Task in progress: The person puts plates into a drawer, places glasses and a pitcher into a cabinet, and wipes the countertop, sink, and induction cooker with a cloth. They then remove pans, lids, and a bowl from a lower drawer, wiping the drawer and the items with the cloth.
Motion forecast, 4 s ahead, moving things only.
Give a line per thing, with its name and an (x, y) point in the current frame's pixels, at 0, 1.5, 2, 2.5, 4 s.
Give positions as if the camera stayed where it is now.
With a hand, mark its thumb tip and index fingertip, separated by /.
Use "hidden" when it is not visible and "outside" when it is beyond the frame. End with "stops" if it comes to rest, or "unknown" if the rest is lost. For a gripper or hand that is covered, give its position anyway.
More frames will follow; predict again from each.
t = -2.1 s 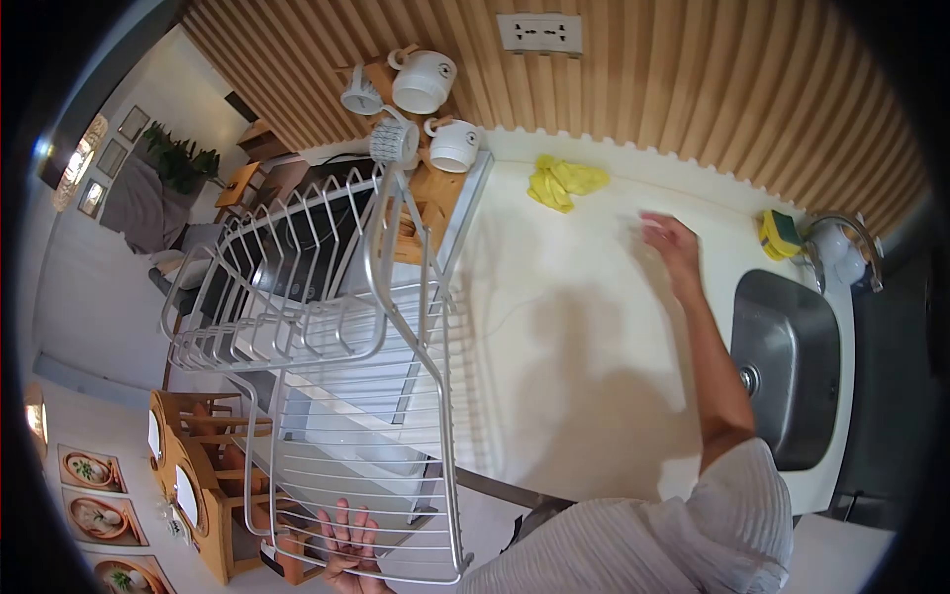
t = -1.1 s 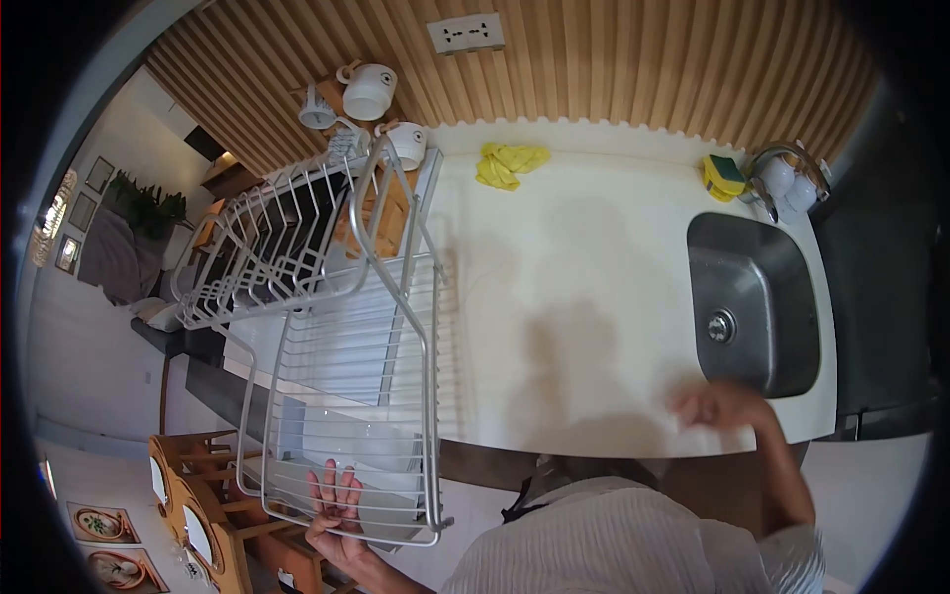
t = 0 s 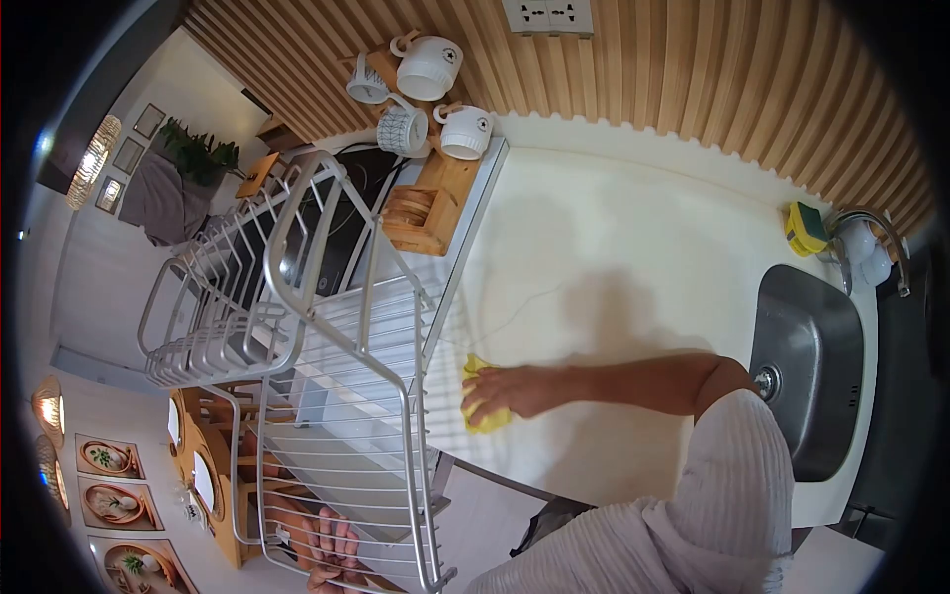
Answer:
yellow cloth: (482, 395) (758, 209) (527, 146) (538, 153) (534, 145)
right hand: (507, 384)/(476, 399) (730, 201)/(732, 192) (528, 152)/(513, 142) (533, 157)/(528, 148) (528, 150)/(523, 146)

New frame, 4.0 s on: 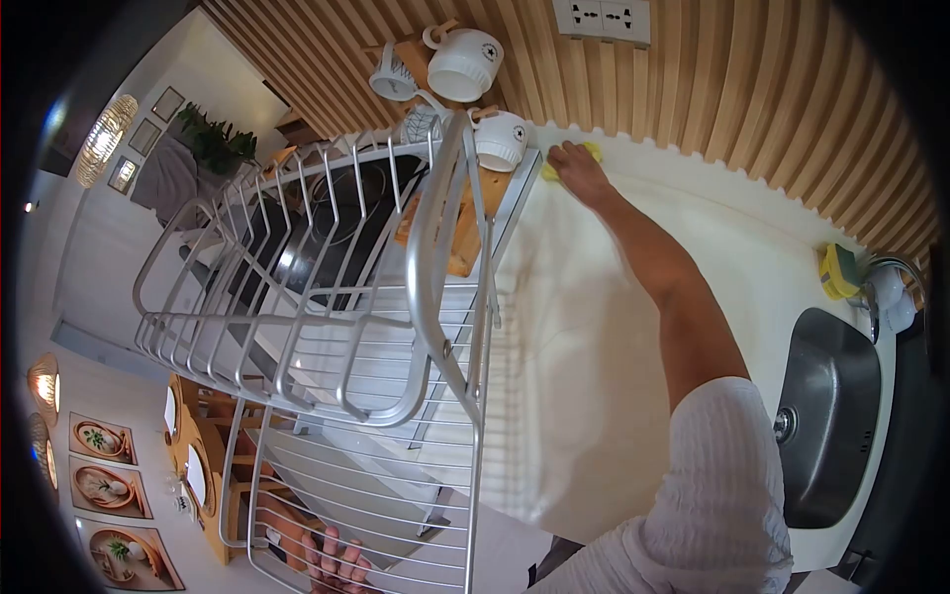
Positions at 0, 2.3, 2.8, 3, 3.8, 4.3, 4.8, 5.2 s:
metal wire dish rack: (341, 379) (618, 362) (652, 343) (634, 326) (624, 300) (631, 299) (632, 300) (634, 291)
yellow cloth: (572, 160) (749, 222) (785, 349) (763, 421) (710, 504) (826, 553) (751, 558) (785, 413)
left hand: (332, 576)/(312, 522) (448, 554)/(452, 472) (542, 498)/(535, 420) (556, 478)/(544, 405) (570, 445)/(549, 377) (574, 437)/(576, 398) (583, 439)/(584, 404) (536, 511)/(535, 485)
right hand: (565, 165)/(560, 160) (720, 224)/(720, 202) (765, 353)/(780, 322) (742, 431)/(759, 399) (698, 518)/(709, 494) (814, 548)/(836, 535) (737, 569)/(747, 549) (780, 425)/(795, 396)

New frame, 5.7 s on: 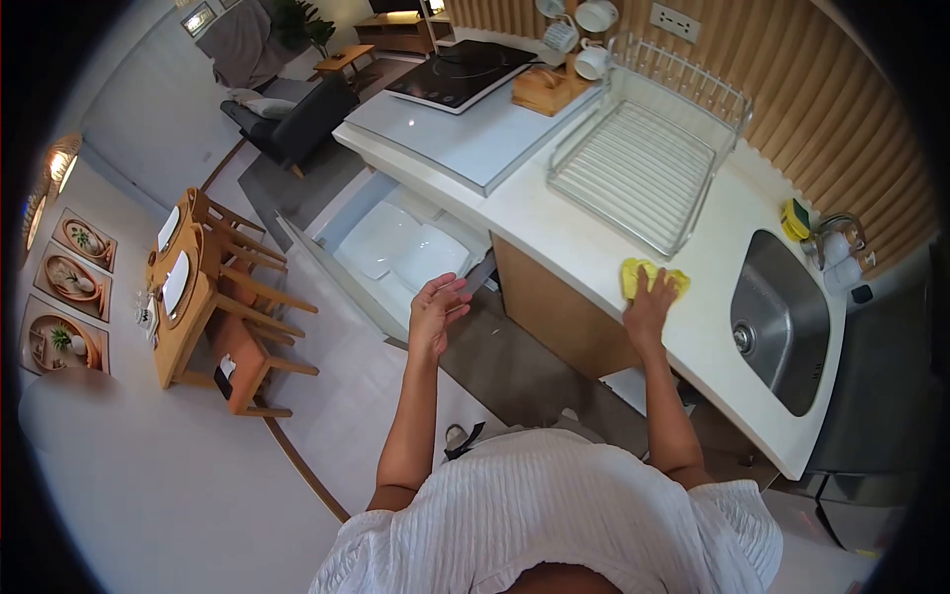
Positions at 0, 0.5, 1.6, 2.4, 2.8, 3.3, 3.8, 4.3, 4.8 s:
yellow cloth: (653, 279) (488, 162) (343, 109) (401, 82) (442, 58) (405, 86) (456, 59) (483, 76) (445, 83)
black induction cooker: (460, 74) (460, 74) (460, 74) (460, 74) (460, 74) (460, 74) (459, 74) (463, 84) (408, 101)
white drawer with plates: (389, 260) (389, 260) (342, 219) (337, 181) (340, 157) (358, 123) stops
left hand: (452, 285)/(453, 273) (302, 315)/(306, 303) (288, 210)/(298, 218) (298, 208)/(306, 213) (311, 191)/(320, 195) (311, 151)/(301, 153) (410, 58)/(413, 62) (432, 53)/(428, 66) (373, 77)/(381, 82)
right hand: (641, 296)/(646, 264) (493, 175)/(491, 156) (345, 117)/(340, 102) (391, 90)/(399, 79) (430, 60)/(440, 54) (386, 86)/(398, 84) (454, 68)/(460, 55) (471, 79)/(483, 76) (437, 88)/(447, 85)

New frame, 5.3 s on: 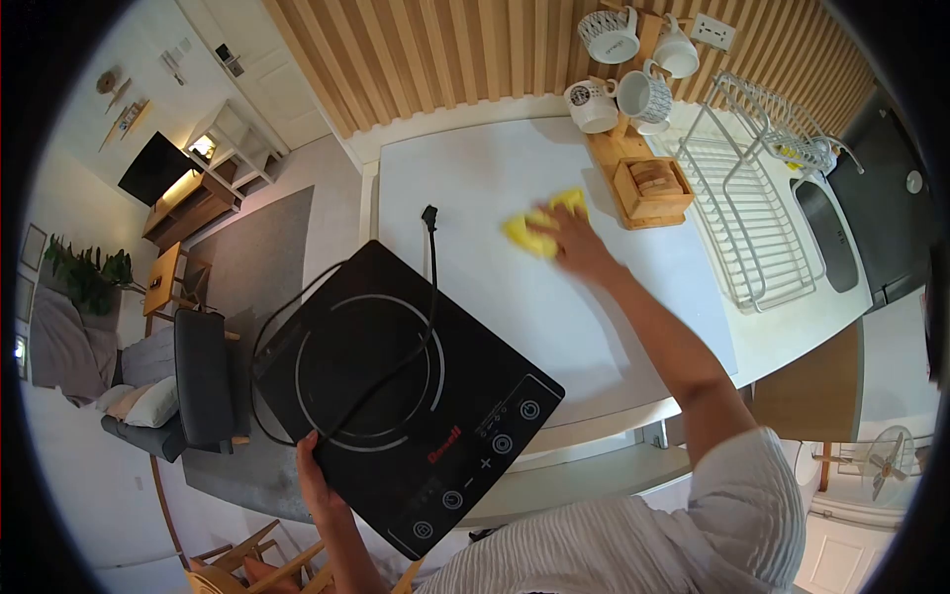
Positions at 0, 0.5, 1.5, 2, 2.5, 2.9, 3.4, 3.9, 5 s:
yellow cloth: (542, 224) (501, 291) (537, 139) (647, 285) (609, 385) (602, 286) (541, 252) (662, 322) (602, 338)
black induction cooker: (401, 394) (397, 387) (394, 389) (390, 377) (386, 375) (371, 380) (387, 345) (441, 323) (419, 319)
left hand: (314, 431)/(325, 422) (310, 430)/(323, 421) (307, 430)/(320, 422) (300, 406)/(315, 397) (290, 398)/(308, 388) (275, 396)/(291, 388) (296, 361)/(309, 356) (338, 327)/(341, 325) (318, 320)/(332, 315)
right hand: (558, 244)/(530, 224) (527, 291)/(489, 287) (536, 160)/(527, 139) (662, 315)/(641, 283) (619, 407)/(609, 373) (608, 308)/(591, 270) (569, 272)/(535, 251) (663, 345)/(649, 309) (620, 359)/(590, 358)

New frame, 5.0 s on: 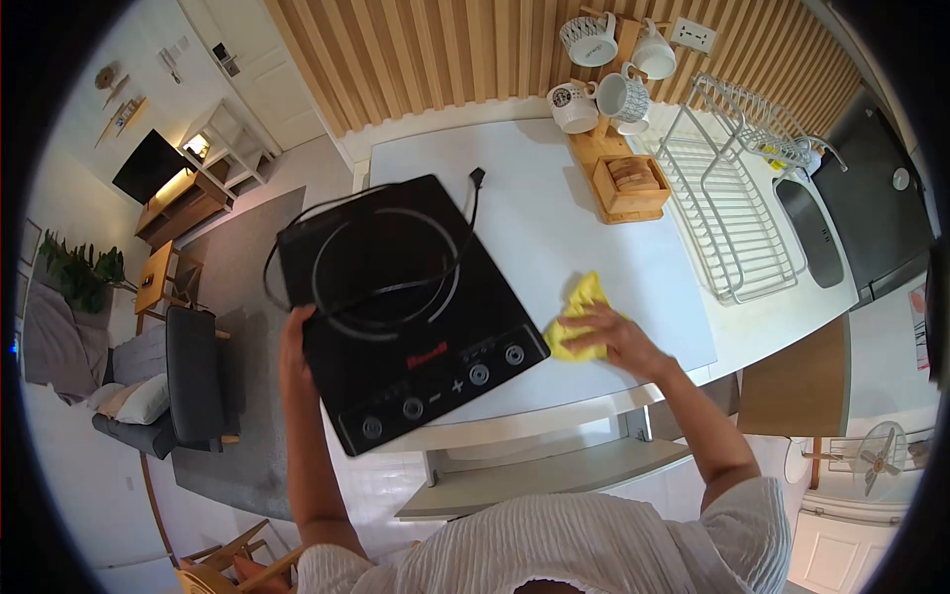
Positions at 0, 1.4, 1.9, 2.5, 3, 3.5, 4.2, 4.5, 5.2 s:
yellow cloth: (577, 319) (492, 288) (520, 160) (465, 295) (606, 329) stops
black induction cooker: (405, 304) (464, 214) (464, 214) (464, 214) (464, 214) (464, 214) (465, 227) (468, 235) (468, 235)
black power cord: (353, 300) (353, 300) (383, 121) (356, 110) (390, 100) (359, 59) (343, 70) (392, 129) (483, 162)
left hand: (311, 303)/(323, 299) (427, 182)/(410, 172) (381, 132)/(380, 129) (362, 118)/(362, 119) (395, 103)/(392, 102) (374, 223)/(362, 215) (431, 323)/(443, 329) (431, 345)/(449, 350) (449, 158)/(442, 153)
right hand: (598, 343)/(568, 341) (509, 317)/(483, 307) (514, 175)/(494, 154) (499, 311)/(459, 321) (581, 203)/(583, 174) (513, 71)/(513, 68) (571, 22)/(544, 15) outside outside

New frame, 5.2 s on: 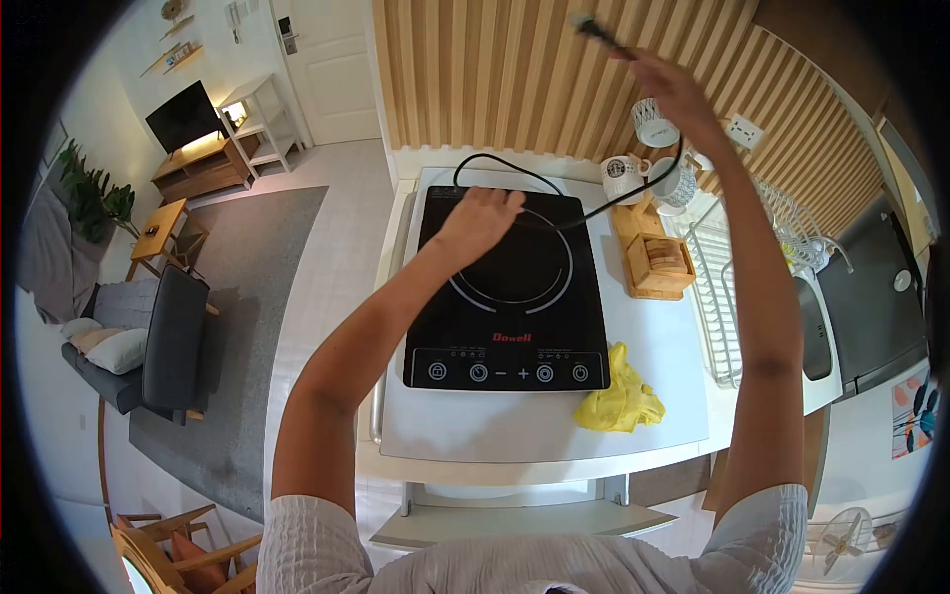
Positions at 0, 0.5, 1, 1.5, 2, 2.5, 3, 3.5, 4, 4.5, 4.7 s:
yellow cloth: (620, 398) (620, 398) (620, 398) (620, 398) (620, 398) (620, 398) (620, 398) (579, 431) (524, 428) (699, 397) (715, 430)
black induction cooker: (508, 285) (508, 285) (508, 285) (508, 285) (504, 291) (500, 313) (507, 275) stops
black power cord: (564, 224) (562, 210) (489, 170) (487, 173) (470, 175) (531, 168) (499, 167) stops
left hand: (513, 205)/(507, 198) (561, 186)/(559, 161) (528, 181)/(528, 162) (526, 253)/(519, 233) (496, 376)/(503, 377) (493, 409)/(502, 410) (507, 356)/(513, 361) (450, 403)/(454, 391) (381, 504)/(371, 483) outside/(464, 587) outside
right hand: (633, 65)/(617, 49) (486, 148)/(476, 146) (486, 151)/(483, 149) (524, 183)/(516, 178) (494, 181)/(491, 175) (486, 199)/(484, 197) (584, 240)/(582, 233) (528, 431)/(558, 400) (493, 442)/(489, 416) (705, 397)/(703, 385) (712, 430)/(712, 419)

